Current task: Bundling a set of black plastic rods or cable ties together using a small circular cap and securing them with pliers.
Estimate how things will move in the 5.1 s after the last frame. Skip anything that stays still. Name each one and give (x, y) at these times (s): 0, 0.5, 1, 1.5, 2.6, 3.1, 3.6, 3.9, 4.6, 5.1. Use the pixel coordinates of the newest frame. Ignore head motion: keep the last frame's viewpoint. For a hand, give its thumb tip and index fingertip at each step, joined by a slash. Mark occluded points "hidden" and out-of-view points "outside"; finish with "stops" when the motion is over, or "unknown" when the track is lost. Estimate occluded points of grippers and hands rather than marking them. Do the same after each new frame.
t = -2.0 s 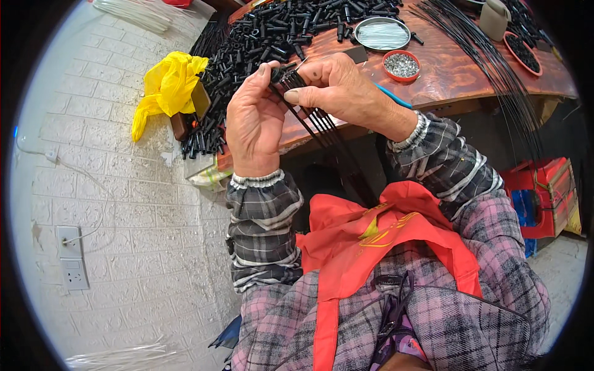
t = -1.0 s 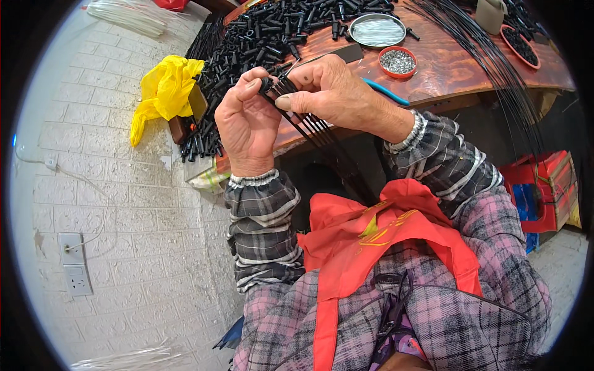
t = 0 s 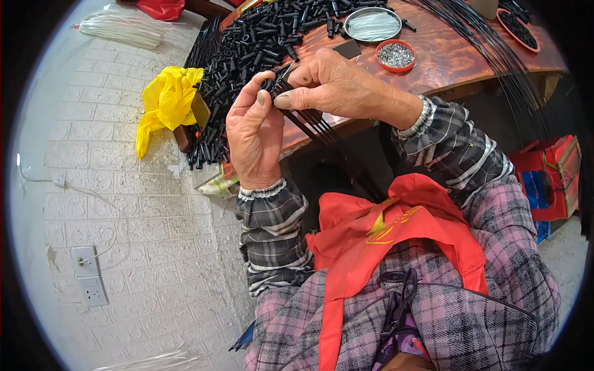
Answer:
black rod bundle with round cap: (314, 126) (316, 138) (311, 149) (328, 175) (296, 186) (299, 170) (303, 151) (305, 143) (316, 138) (314, 140)
left hand: (271, 105)/(275, 83) (268, 120)/(279, 94) (263, 129)/(279, 98) (270, 165)/(284, 121) (237, 167)/(238, 136) (257, 156)/(245, 136) (280, 130)/(278, 110) (282, 120)/(281, 107) (297, 114)/(296, 103) (291, 114)/(294, 89)
right hand: (290, 109)/(324, 108) (288, 127)/(319, 128) (289, 143)/(313, 138) (303, 180)/(328, 166) (272, 160)/(299, 155) (284, 146)/(300, 149) (286, 124)/(304, 134) (291, 116)/(306, 125) (303, 108)/(315, 119) (302, 108)/(325, 122)

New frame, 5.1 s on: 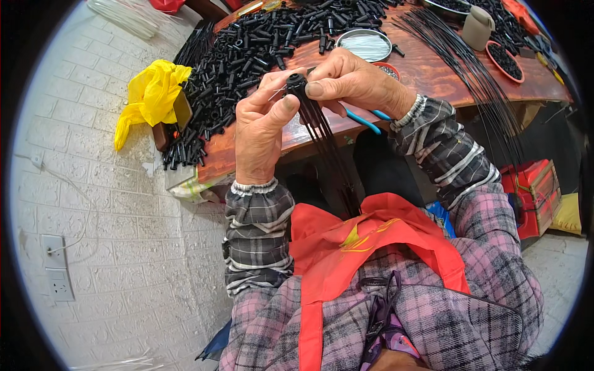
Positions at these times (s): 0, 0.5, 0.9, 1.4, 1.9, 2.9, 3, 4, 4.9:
black rod bundle with round cap: (320, 132) (321, 133) (306, 123) (290, 120) (322, 173) (283, 177) (283, 179) (292, 196) (306, 191)
blue-handled pliers: (356, 115) (356, 115) (356, 115) (356, 115) (356, 115) (318, 99) (316, 102) (292, 170) (318, 173)
left hand: (303, 102)/(306, 81) (308, 107)/(315, 81) (295, 96)/(302, 74) (283, 97)/(265, 83) (277, 147)/(313, 153) (247, 179)/(274, 175) (247, 181)/(274, 178) (251, 183)/(287, 167) (310, 193)/(305, 168)
right hand: (318, 96)/(332, 116) (325, 93)/(330, 122) (307, 90)/(310, 116) (302, 147)/(306, 137) (330, 151)/(321, 131) (349, 125)/(338, 102) (349, 127)/(339, 107) (323, 161)/(305, 153) (341, 196)/(345, 191)

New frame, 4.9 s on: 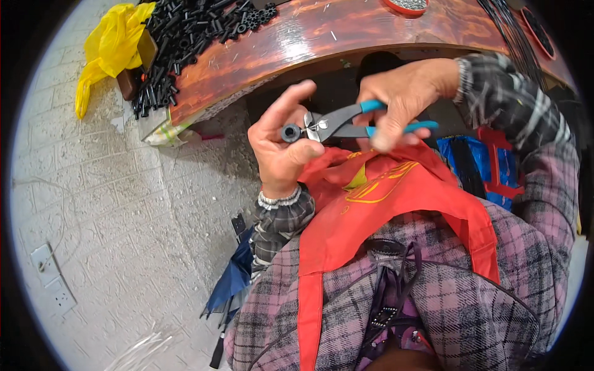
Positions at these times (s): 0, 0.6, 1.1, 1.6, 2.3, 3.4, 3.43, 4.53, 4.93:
black rod bundle with round cap: (322, 148) (323, 121) (316, 119) (295, 155) (301, 150) (385, 61) (388, 58) (433, 91) (397, 148)
blue-handled pliers: (357, 121) (351, 74) (347, 64) (306, 108) (316, 95) outside outside hidden hidden
left hand: (332, 155)/(316, 102) (328, 119)/(319, 83) (290, 114)/(311, 82) (192, 138)/(285, 102) (198, 126)/(291, 92) (306, 46)/(350, 45) (318, 43)/(356, 44) (388, 46)/(410, 44) (336, 97)/(366, 55)
right hand: (386, 159)/(386, 146) (400, 115)/(382, 95) (398, 102)/(385, 80) (361, 102)/(326, 69) (357, 87)/(350, 63) outside outside (501, 16)/(487, 1) (420, 92)/(415, 83)

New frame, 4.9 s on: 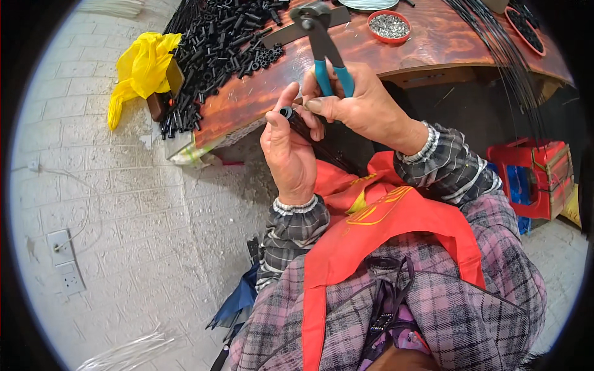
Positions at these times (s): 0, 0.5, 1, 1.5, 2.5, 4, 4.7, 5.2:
black rod bundle with round cap: (321, 148) (323, 141) (323, 141) (321, 147) (296, 165) (275, 174) (181, 138) hidden
blue-handled pliers: (328, 61) (317, 66) (317, 62) (322, 66) (334, 112) (322, 110) (332, 41) (335, 59)
left hand: (270, 122)/(302, 94) (272, 114)/(305, 88) (273, 115)/(305, 89) (279, 118)/(300, 91) (239, 141)/(288, 125) (219, 151)/(274, 138) (53, 243)/(68, 200) (231, 193)/(238, 197)
right hand: (317, 111)/(317, 106) (313, 111)/(314, 109) (312, 109)/(311, 109) (309, 112)/(306, 105) (341, 129)/(339, 117) (312, 135)/(315, 127) (407, 43)/(406, 29) (454, 16)/(462, 11)

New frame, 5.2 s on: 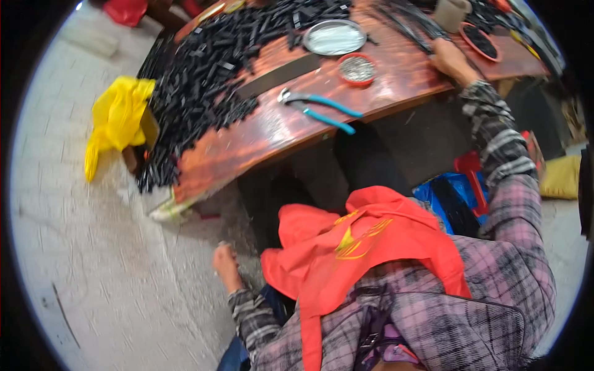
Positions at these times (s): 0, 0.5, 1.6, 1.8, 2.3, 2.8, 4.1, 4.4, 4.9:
bunch of loose black rods: (436, 45) (438, 69) (428, 75) (428, 75) (458, 55) (477, 28) (223, 88) (219, 107) (218, 108)
left hand: (229, 253)/(236, 257) (211, 233)/(220, 239) (244, 300)/(248, 300) (242, 278)/(244, 275) (280, 192)/(280, 190) (283, 194)/(285, 188) outside/(209, 296) (196, 366)/(140, 245) (202, 344)/(156, 207)
right hand: (433, 64)/(439, 57) (412, 114)/(400, 80) (394, 80)/(401, 76) (437, 33)/(444, 38) (490, 57)/(495, 60) (505, 21)/(508, 30) outside/(362, 360) (342, 370)/(333, 339) (347, 340)/(332, 315)

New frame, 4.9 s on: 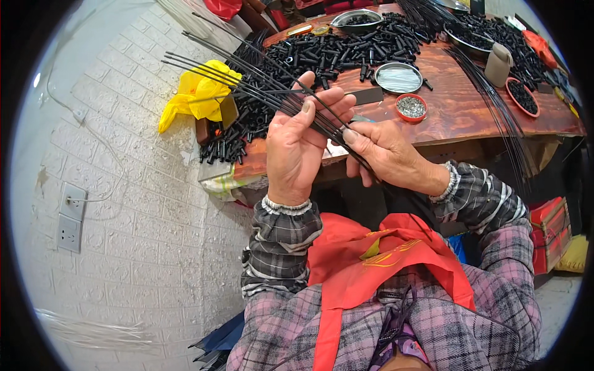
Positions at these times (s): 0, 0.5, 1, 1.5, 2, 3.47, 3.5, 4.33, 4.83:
bunch of loose black rods: (299, 108) (281, 107) (294, 103) (297, 104) (304, 136) (250, 102) (250, 104) (303, 98) (300, 91)
single black rod: (320, 102) (453, 77) (327, 102) (325, 109) hidden (504, 51) (497, 52) hidden hidden
left hand: (315, 109)/(317, 85) (310, 120)/(311, 95) (321, 114)/(335, 96) (315, 112)/(335, 97) (378, 105)/(393, 95) (363, 58)/(368, 50) (363, 61)/(367, 54) (346, 69)/(354, 62) (379, 65)/(383, 60)
right hand: (353, 140)/(349, 160) (427, 12)/(411, 28) (343, 138)/(352, 145) (332, 141)/(337, 143) (389, 144)/(388, 139) (516, 80)/(508, 70) (511, 83)/(503, 72) (396, 136)/(392, 120) (395, 132)/(389, 136)

